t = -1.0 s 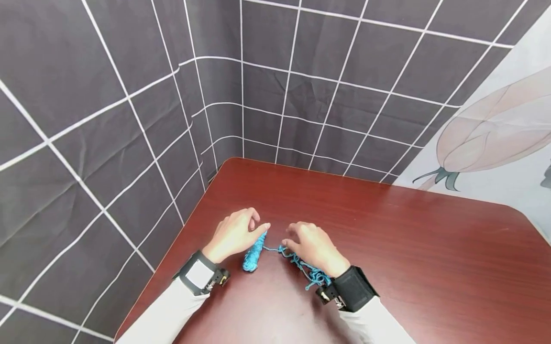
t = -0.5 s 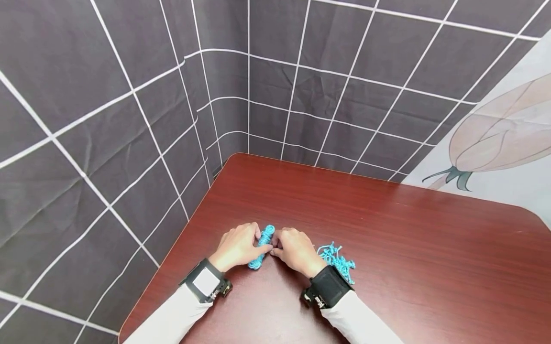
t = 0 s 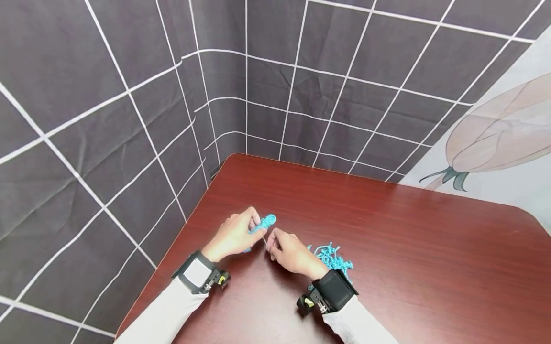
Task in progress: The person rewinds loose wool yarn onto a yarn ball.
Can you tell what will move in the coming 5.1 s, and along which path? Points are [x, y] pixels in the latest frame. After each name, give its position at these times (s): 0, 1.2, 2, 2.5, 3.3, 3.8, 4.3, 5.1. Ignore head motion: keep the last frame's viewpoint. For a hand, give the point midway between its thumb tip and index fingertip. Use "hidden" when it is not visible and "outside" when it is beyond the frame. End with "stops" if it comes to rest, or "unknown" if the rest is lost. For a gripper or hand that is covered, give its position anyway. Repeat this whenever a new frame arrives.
wound blue yarn bundle: [260, 228] [300, 220] [292, 202] [304, 214] [292, 192] [300, 215] [288, 183] [306, 221]
left hand: [264, 228] [303, 219] [303, 206] [308, 218] [298, 193] [304, 214] [290, 185] [309, 220]
right hand: [272, 248] [312, 202] [307, 209] [322, 200] [302, 211] [320, 197] [294, 212] [324, 205]

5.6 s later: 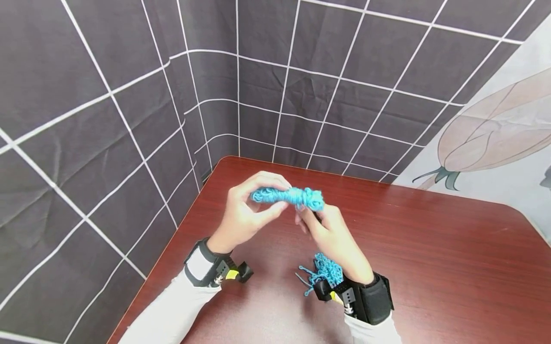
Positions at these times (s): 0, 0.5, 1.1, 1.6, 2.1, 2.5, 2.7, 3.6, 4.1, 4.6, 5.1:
wound blue yarn bundle: [288, 197] [289, 202] [300, 229] [285, 189] [305, 239] [289, 191] [285, 187] [297, 214] [289, 196] [301, 226] [288, 190]
left hand: [290, 197] [295, 203] [303, 228] [288, 190] [306, 238] [289, 196] [285, 190] [297, 215] [293, 198] [301, 227] [289, 193]
right hand: [301, 217] [299, 215] [308, 206] [291, 219] [314, 212] [304, 212] [294, 218] [314, 207] [297, 217] [319, 210] [295, 218]

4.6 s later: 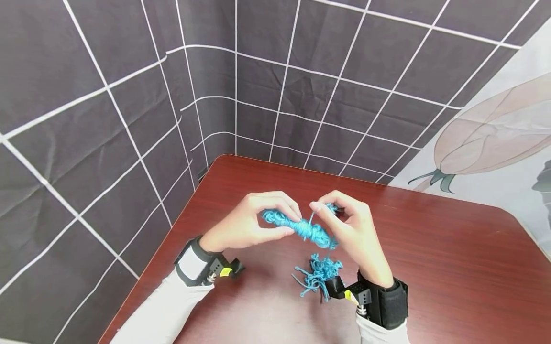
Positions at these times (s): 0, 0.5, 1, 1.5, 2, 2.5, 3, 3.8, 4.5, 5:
wound blue yarn bundle: [299, 227] [286, 191] [299, 223] [293, 202] [290, 215] [295, 216] [286, 196] [298, 217] [291, 212] [294, 206]
loose tangled blue yarn: [319, 273] [321, 273] [322, 277] [324, 280] [325, 282] [323, 281] stops
left hand: [299, 229] [287, 194] [301, 225] [293, 205] [300, 219] [295, 219] [289, 199] [296, 219] [298, 214] [291, 207]
right hand: [317, 211] [293, 219] [315, 213] [300, 219] [308, 218] [311, 217] [291, 225] [307, 214] [308, 217] [303, 215]

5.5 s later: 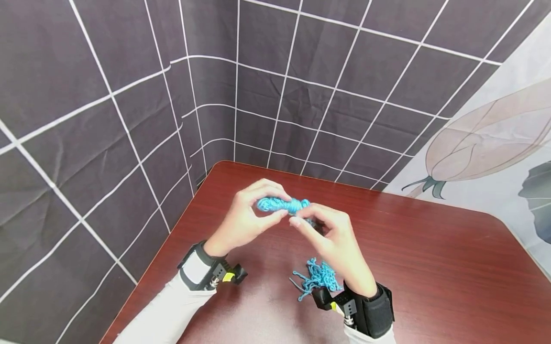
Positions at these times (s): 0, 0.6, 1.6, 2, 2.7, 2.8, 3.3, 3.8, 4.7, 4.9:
wound blue yarn bundle: [285, 205] [294, 215] [296, 232] [285, 198] [297, 229] [296, 222] [290, 199] [300, 238] [286, 208] [297, 233]
left hand: [292, 208] [293, 216] [294, 230] [284, 200] [297, 228] [294, 220] [286, 200] [297, 235] [289, 210] [296, 231]
right hand: [297, 223] [304, 219] [308, 220] [290, 229] [306, 218] [303, 219] [290, 224] [310, 218] [301, 221] [311, 217]

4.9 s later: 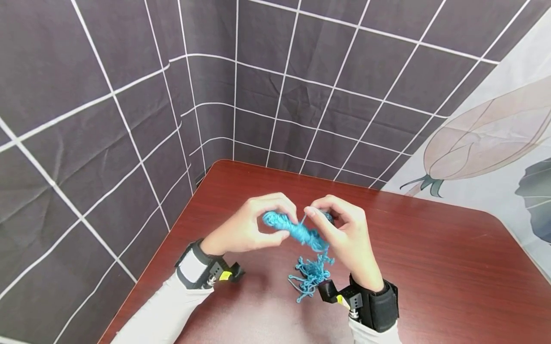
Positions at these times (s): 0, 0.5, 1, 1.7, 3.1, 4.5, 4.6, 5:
wound blue yarn bundle: [296, 230] [286, 199] [293, 221] [287, 197] [284, 196] [290, 216] [295, 231] [287, 200]
left hand: [296, 228] [283, 203] [296, 223] [283, 200] [284, 200] [291, 220] [294, 232] [284, 206]
right hand: [310, 215] [294, 223] [309, 218] [295, 226] [296, 222] [308, 217] [310, 217] [303, 219]

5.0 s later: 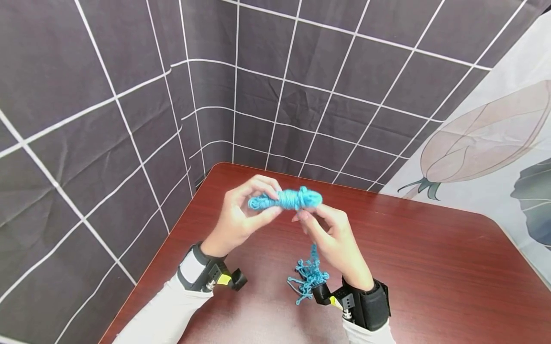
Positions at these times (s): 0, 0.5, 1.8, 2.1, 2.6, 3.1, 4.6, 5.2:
wound blue yarn bundle: [287, 201] [288, 214] [300, 243] [289, 206] [284, 210] [292, 222] [284, 200] [294, 228]
left hand: [283, 206] [294, 220] [295, 244] [284, 216] [288, 216] [287, 227] [283, 206] [289, 233]

